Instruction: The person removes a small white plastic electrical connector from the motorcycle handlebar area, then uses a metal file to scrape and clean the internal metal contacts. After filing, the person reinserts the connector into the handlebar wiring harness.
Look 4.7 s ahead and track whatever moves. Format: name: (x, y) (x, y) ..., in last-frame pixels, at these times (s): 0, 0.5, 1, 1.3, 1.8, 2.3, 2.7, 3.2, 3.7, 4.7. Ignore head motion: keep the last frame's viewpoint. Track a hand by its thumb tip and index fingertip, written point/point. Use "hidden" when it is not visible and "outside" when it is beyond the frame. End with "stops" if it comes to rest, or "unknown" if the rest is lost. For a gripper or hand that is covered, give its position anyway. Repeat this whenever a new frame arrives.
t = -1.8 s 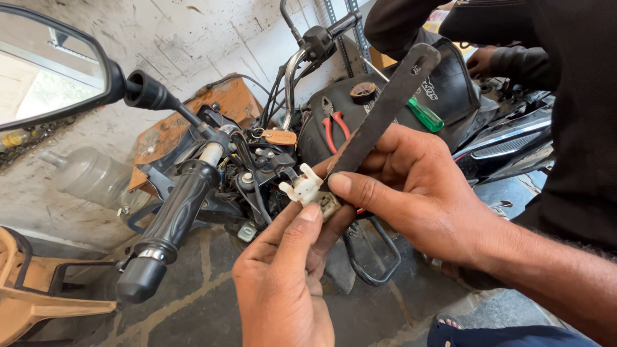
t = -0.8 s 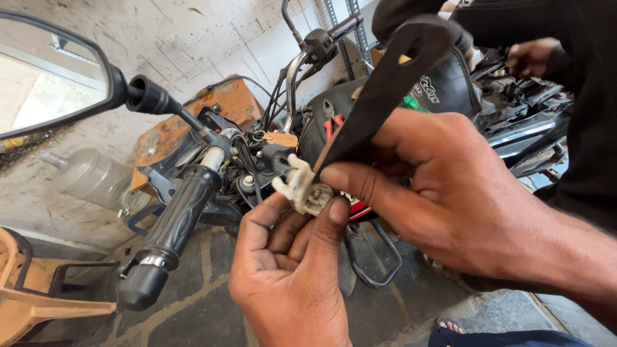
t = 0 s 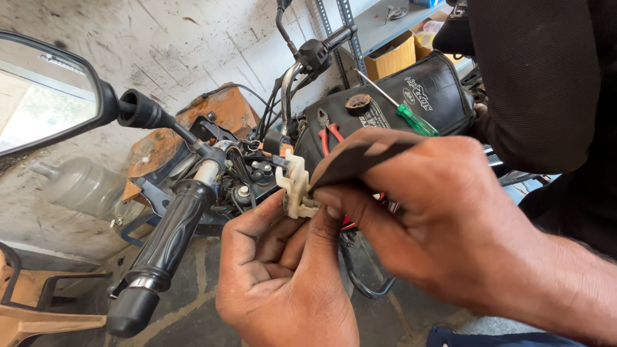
white plastic switch connector: (296, 188) (291, 196) (287, 197) (291, 199) (288, 193) (289, 187) (305, 179) (307, 181) (308, 183) (309, 159)
flat dark hacksaw blade (file): (362, 157) (367, 185) (373, 172) (351, 156) (361, 177) (384, 147) (344, 69) (314, 76) (307, 86) (358, 62)
left hand: (328, 205)/(287, 195) (323, 213)/(286, 208) (322, 211)/(283, 205) (324, 211)/(285, 208) (322, 206)/(283, 201) (323, 201)/(282, 196) (341, 197)/(299, 187) (343, 196)/(303, 181) (344, 198)/(307, 182) (322, 187)/(300, 171)
right hand: (336, 204)/(327, 185) (340, 214)/(323, 198) (332, 206)/(315, 197) (322, 204)/(314, 189) (324, 204)/(319, 187) (325, 188)/(317, 173) (332, 173)/(325, 169) (330, 176)/(337, 176) (325, 178)/(339, 178) (344, 149)/(351, 168)

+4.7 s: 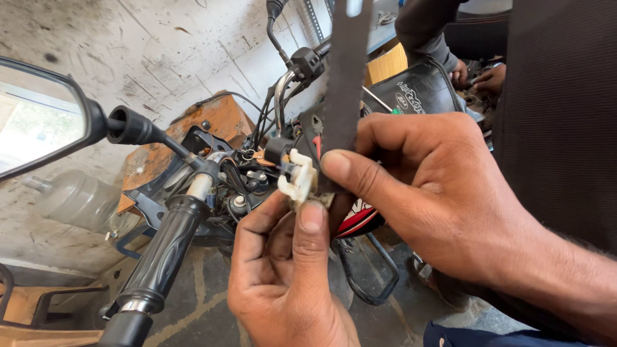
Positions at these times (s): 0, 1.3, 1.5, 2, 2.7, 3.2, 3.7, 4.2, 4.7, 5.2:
white plastic switch connector: (299, 179) (299, 184) (301, 176) (303, 161) (308, 166) (342, 164) (338, 190) (313, 167) (304, 165) (312, 180)
flat dark hacksaw blade (file): (345, 82) (326, 86) (338, 77) (357, 68) (488, 74) (484, 268) (540, 290) (553, 241) (494, 290) (478, 274)
left hand: (312, 208)/(290, 191) (317, 196)/(295, 178) (318, 190)/(298, 166) (316, 178)/(305, 160) (311, 191)/(317, 157) (353, 201)/(336, 167) (368, 234)/(362, 186) (327, 214)/(334, 167) (324, 231)/(331, 176) (327, 233)/(324, 177)
right hand: (334, 170)/(342, 188) (332, 180)/(358, 194) (335, 174)/(360, 188) (349, 164)/(362, 177) (412, 150)/(377, 121) (413, 226)/(394, 198) (423, 248)/(372, 220) (376, 237)/(346, 200) (387, 242)/(356, 207) (348, 253)/(330, 212)

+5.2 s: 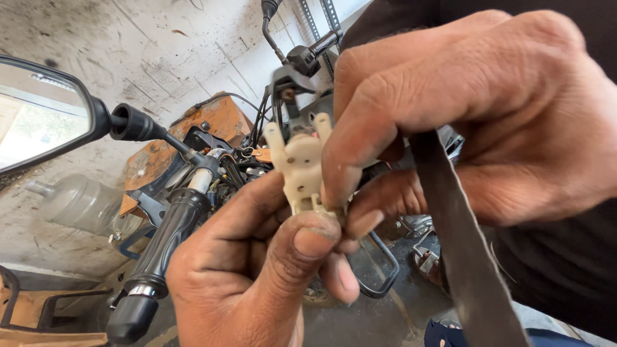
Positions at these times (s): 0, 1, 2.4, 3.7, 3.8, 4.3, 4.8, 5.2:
white plastic switch connector: (306, 167) (282, 150) (293, 151) (283, 152) (284, 147) (287, 144) (279, 164) (286, 156)
flat dark hacksaw blade (file): (463, 246) (474, 63) (303, 63) (306, 68) (309, 65) (307, 61) (301, 64) (316, 61)
left hand: (319, 214)/(319, 165) (329, 182)/(271, 139) (316, 187)/(286, 158) (298, 190)/(279, 166) (299, 188)/(279, 163) (304, 185)/(281, 156) (296, 170)/(285, 158) (304, 163)/(294, 151)
right hand: (340, 232)/(321, 194) (360, 108)/(350, 107) (338, 120)/(333, 119) (319, 130)/(318, 127) (323, 125)/(323, 124) (322, 128)/(320, 115) (315, 142)/(321, 127) (329, 140)/(345, 128)

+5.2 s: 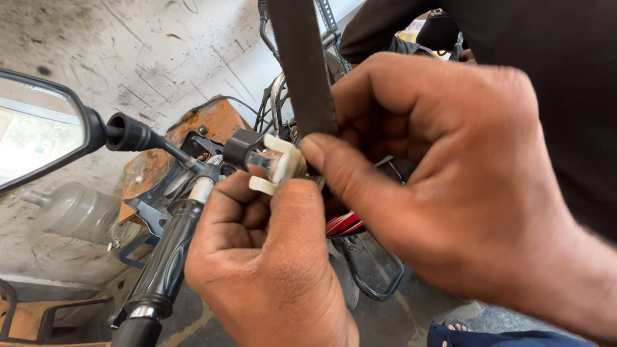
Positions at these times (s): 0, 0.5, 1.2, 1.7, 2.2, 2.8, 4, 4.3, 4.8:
white plastic switch connector: (280, 165) (279, 167) (274, 166) (278, 183) (259, 219) (270, 222) (241, 187) (239, 179) (248, 173)
flat dark hacksaw blade (file): (304, 69) (292, 77) (291, 71) (258, 90) (249, 140) (271, 153) (240, 111) (242, 104) (273, 96)
left hand: (297, 172)/(287, 160) (297, 171)/(286, 162) (291, 168)/(280, 163) (293, 183)/(284, 179) (273, 226)/(265, 214) (276, 236)/(277, 219) (269, 210)/(245, 185) (269, 208)/(246, 179) (278, 203)/(251, 176)
right hand: (321, 149)/(336, 136) (318, 166)/(335, 156) (309, 158)/(330, 150) (308, 185)/(318, 173) (277, 233)/(290, 224) (268, 235)/(276, 223) (254, 174)/(261, 164) (257, 169)/(263, 159) (283, 164)/(290, 160)

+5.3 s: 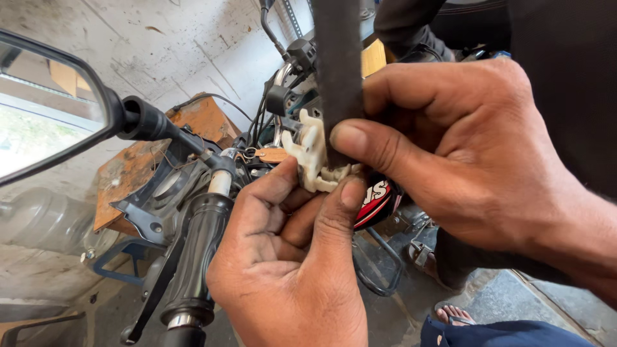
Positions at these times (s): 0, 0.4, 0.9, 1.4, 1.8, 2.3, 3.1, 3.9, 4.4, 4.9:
white plastic switch connector: (311, 152) (311, 157) (325, 156) (317, 158) (311, 147) (325, 160) (337, 154) (302, 187) (296, 175) (328, 137)
flat dark hacksaw blade (file): (340, 67) (334, 70) (353, 67) (340, 63) (366, 58) (355, 66) outside (367, 94) (303, 68) (378, 18)
left hand: (347, 188)/(308, 160) (353, 187)/(313, 162) (356, 188)/(316, 158) (357, 187)/(316, 160) (355, 184)/(307, 158) (369, 195)/(322, 166) (372, 187)/(330, 164) (323, 226)/(293, 191) (331, 202)/(291, 177) (359, 146)/(326, 130)
right hand: (359, 145)/(357, 139) (335, 139)/(342, 131) (358, 142)/(353, 132) (354, 150)/(354, 136) (364, 134)/(358, 125) (359, 140)/(355, 133) (383, 147)/(369, 135) (349, 169)/(344, 165) (313, 158)/(312, 148) (387, 91)/(373, 91)

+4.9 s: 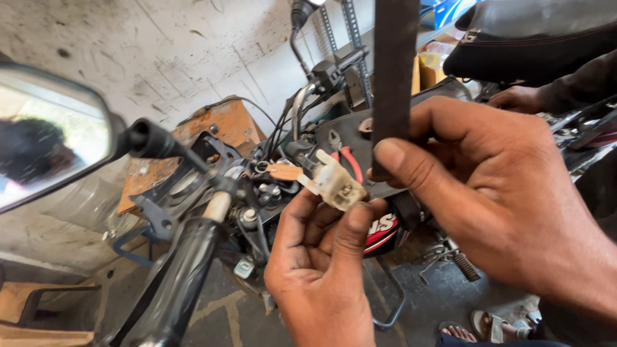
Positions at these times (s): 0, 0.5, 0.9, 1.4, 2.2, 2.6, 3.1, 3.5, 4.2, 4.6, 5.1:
white plastic switch connector: (334, 183) (347, 126) (358, 126) (361, 129) (353, 140) stops
flat dark hacksaw blade (file): (393, 82) (481, 115) (503, 102) (479, 117) (388, 181) (334, 236) (304, 274) (290, 303) (297, 342) (283, 324) (280, 320)
black wired switch housing with orange button and contact plate: hidden hidden hidden hidden (316, 304) (315, 305) (307, 319) (300, 311) (292, 281) (286, 282) (285, 283)
left hand: (359, 204)/(332, 177) (353, 136)/(355, 133) (363, 129)/(353, 131) (367, 125)/(361, 134) (309, 327)/(325, 329) (302, 309)/(302, 313) (292, 327)/(288, 326) (278, 321)/(288, 315) (275, 309)/(283, 302) stops
right hand: (394, 157)/(382, 150) (491, 168)/(482, 176) (511, 154)/(499, 165) (495, 170)/(477, 176) (407, 209)/(400, 211) (355, 257)/(355, 263) (331, 298)/(334, 301) (316, 332)/(293, 293) outside/(296, 302) outside/(291, 302) outside/(283, 303)

